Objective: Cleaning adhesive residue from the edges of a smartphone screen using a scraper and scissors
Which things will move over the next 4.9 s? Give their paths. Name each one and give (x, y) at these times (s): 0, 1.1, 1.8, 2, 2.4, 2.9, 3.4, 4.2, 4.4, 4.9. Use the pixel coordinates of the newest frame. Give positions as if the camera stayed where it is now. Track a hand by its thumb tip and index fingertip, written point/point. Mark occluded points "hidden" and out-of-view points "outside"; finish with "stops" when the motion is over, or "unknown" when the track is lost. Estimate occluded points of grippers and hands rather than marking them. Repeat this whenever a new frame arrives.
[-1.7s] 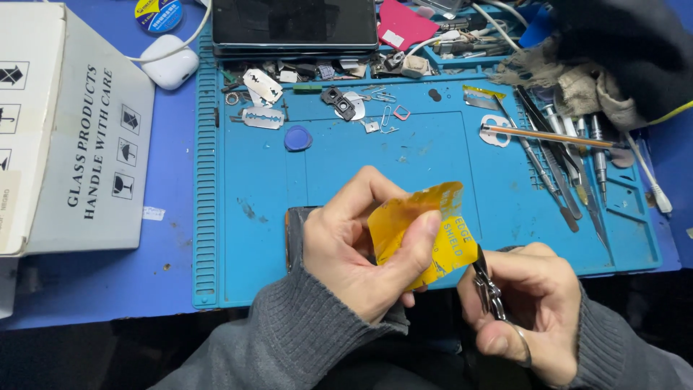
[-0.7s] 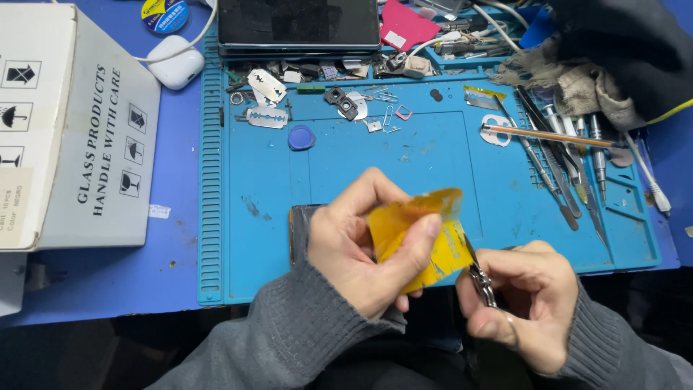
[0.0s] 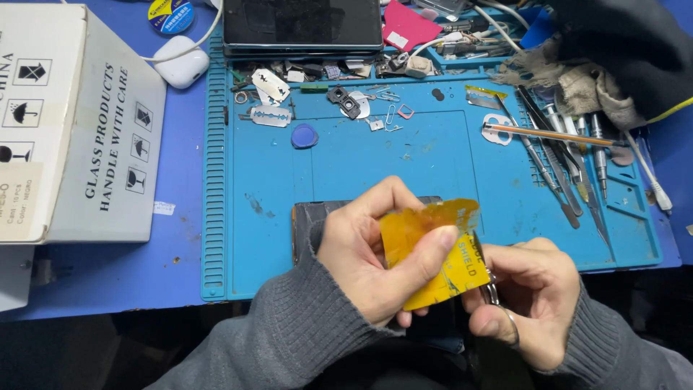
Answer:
yellow plastic film sheet: (435, 251) (449, 254) (451, 263) (403, 253) (312, 269) (338, 284) (451, 273) (457, 301) (504, 255) (508, 253)
small metal scissors: (491, 288) (489, 239) (490, 247) (538, 219) (575, 193) (538, 185) stops
left hand: (448, 225)/(420, 229) (471, 234)/(445, 244) (473, 247)/(445, 253) (425, 238)/(398, 247) (334, 255)/(311, 246) (352, 268)/(322, 280) (450, 307)/(415, 233) (430, 279)/(430, 285) (384, 267)/(383, 246) (403, 265)/(390, 215)
right hand: (467, 321)/(476, 311) (459, 287)/(475, 271) (466, 265)/(474, 257) (493, 246)/(516, 214) (557, 218)/(555, 154) (536, 197)/(547, 156) (494, 236)/(484, 224) (475, 319)/(461, 293) (510, 285)/(485, 246) (496, 270)/(493, 250)

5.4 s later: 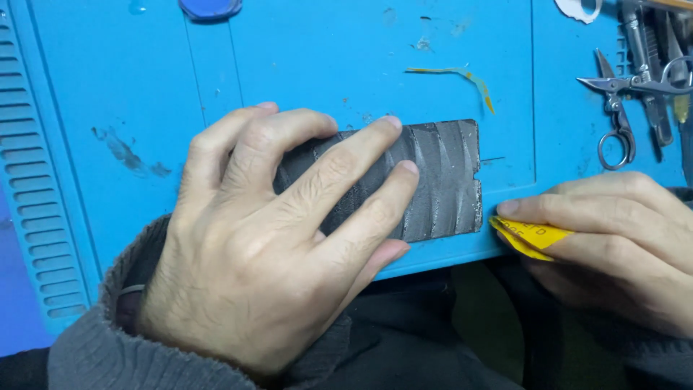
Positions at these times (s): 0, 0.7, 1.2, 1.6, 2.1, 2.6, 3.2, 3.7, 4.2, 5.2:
right hand: (533, 276)/(529, 233) (535, 284)/(522, 239) (547, 292)/(530, 243) (544, 294)/(530, 245) (538, 289)/(521, 244) (539, 286)/(523, 238) (549, 286)/(516, 237) (542, 286)/(515, 236) (556, 276)/(519, 236) (526, 279)/(516, 239)

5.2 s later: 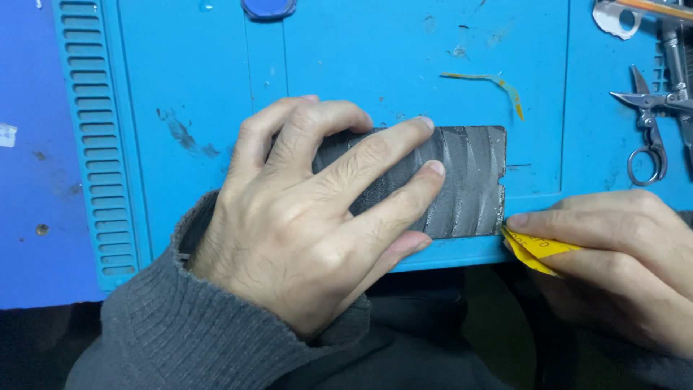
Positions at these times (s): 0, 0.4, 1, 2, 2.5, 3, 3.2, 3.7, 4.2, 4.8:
yellow plastic film sheet: (537, 249) (536, 248) (536, 251) (537, 250) (534, 252) (537, 251) (532, 250) (532, 253) (545, 254) (612, 197)
left hand: (428, 228)/(428, 170) (429, 224)/(430, 170) (426, 225)/(427, 169) (425, 226)/(428, 169) (426, 226)/(429, 169) (426, 225)/(428, 170) (429, 223)/(428, 172) (430, 224)/(429, 172) (428, 227)/(428, 170) (431, 237)/(461, 152)
right hand: (543, 288)/(536, 248) (548, 292)/(537, 249) (559, 293)/(531, 248) (548, 298)/(530, 254) (552, 296)/(528, 248) (553, 295)/(525, 248) (548, 296)/(522, 245) (554, 295)/(531, 249) (550, 296)/(538, 253) (577, 222)/(590, 166)

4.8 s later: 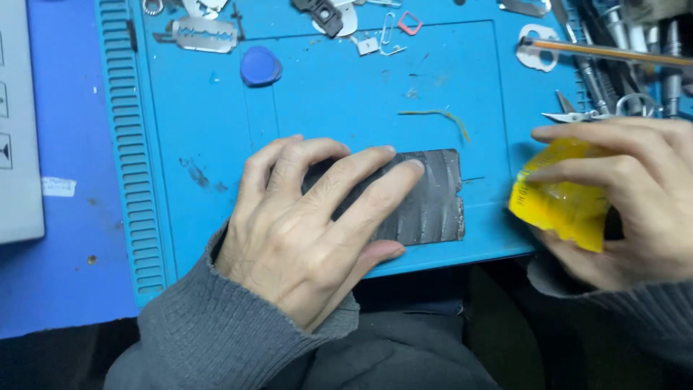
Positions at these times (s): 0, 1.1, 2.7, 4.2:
yellow plastic film sheet: (561, 198) (538, 152) stops
metal scraper tool: (581, 67) (581, 67) (581, 67) (580, 270)
left hand: (403, 243)/(411, 172) (333, 264)/(348, 182) (452, 243)/(461, 232) (476, 323)/(433, 303)
right hand: (533, 222)/(535, 174) outside (619, 124)/(630, 125) unknown

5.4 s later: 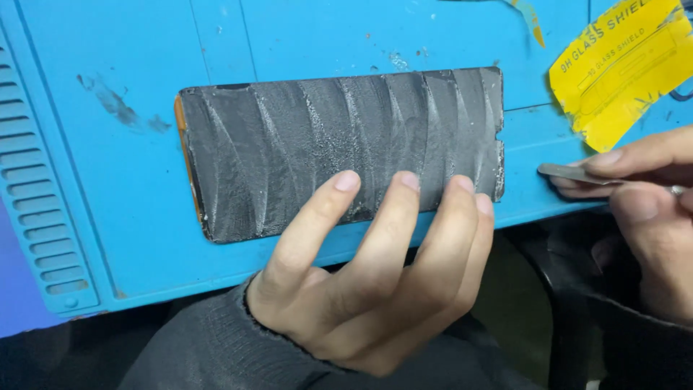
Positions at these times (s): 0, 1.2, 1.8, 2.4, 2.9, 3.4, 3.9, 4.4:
metal scraper tool: (648, 184) (593, 238) (594, 237) (596, 235) (596, 238) (607, 248) (464, 181) (464, 181)
left hand: (492, 228)/(487, 209) (472, 215)/(478, 185) (483, 206)/(478, 191) (474, 202)/(475, 186) (479, 203)/(477, 187) (489, 215)/(486, 196) (466, 204)/(462, 188) (463, 194)/(457, 187)
right hand: (629, 181)/(596, 159) (593, 232)/(567, 206) (613, 249)/(550, 221) (568, 223)/(558, 203) (601, 240)/(564, 209) (610, 279)/(551, 225) (504, 208)/(479, 178) (503, 203)/(482, 171)

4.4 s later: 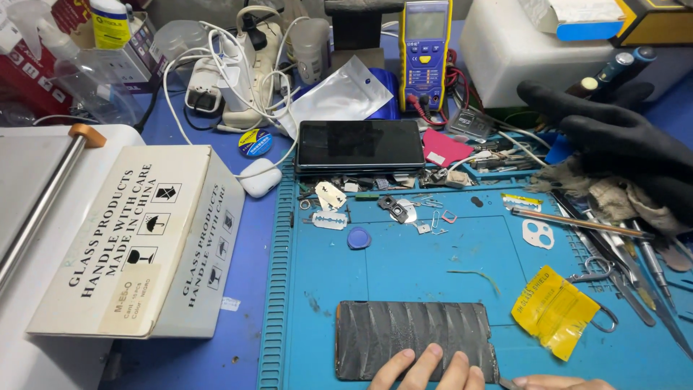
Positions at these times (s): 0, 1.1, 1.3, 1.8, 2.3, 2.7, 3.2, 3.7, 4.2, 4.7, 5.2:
metal scraper tool: (511, 385) outside outside outside outside outside outside outside outside outside outside
right hand: outside/(523, 376) outside outside outside outside outside outside outside outside outside outside

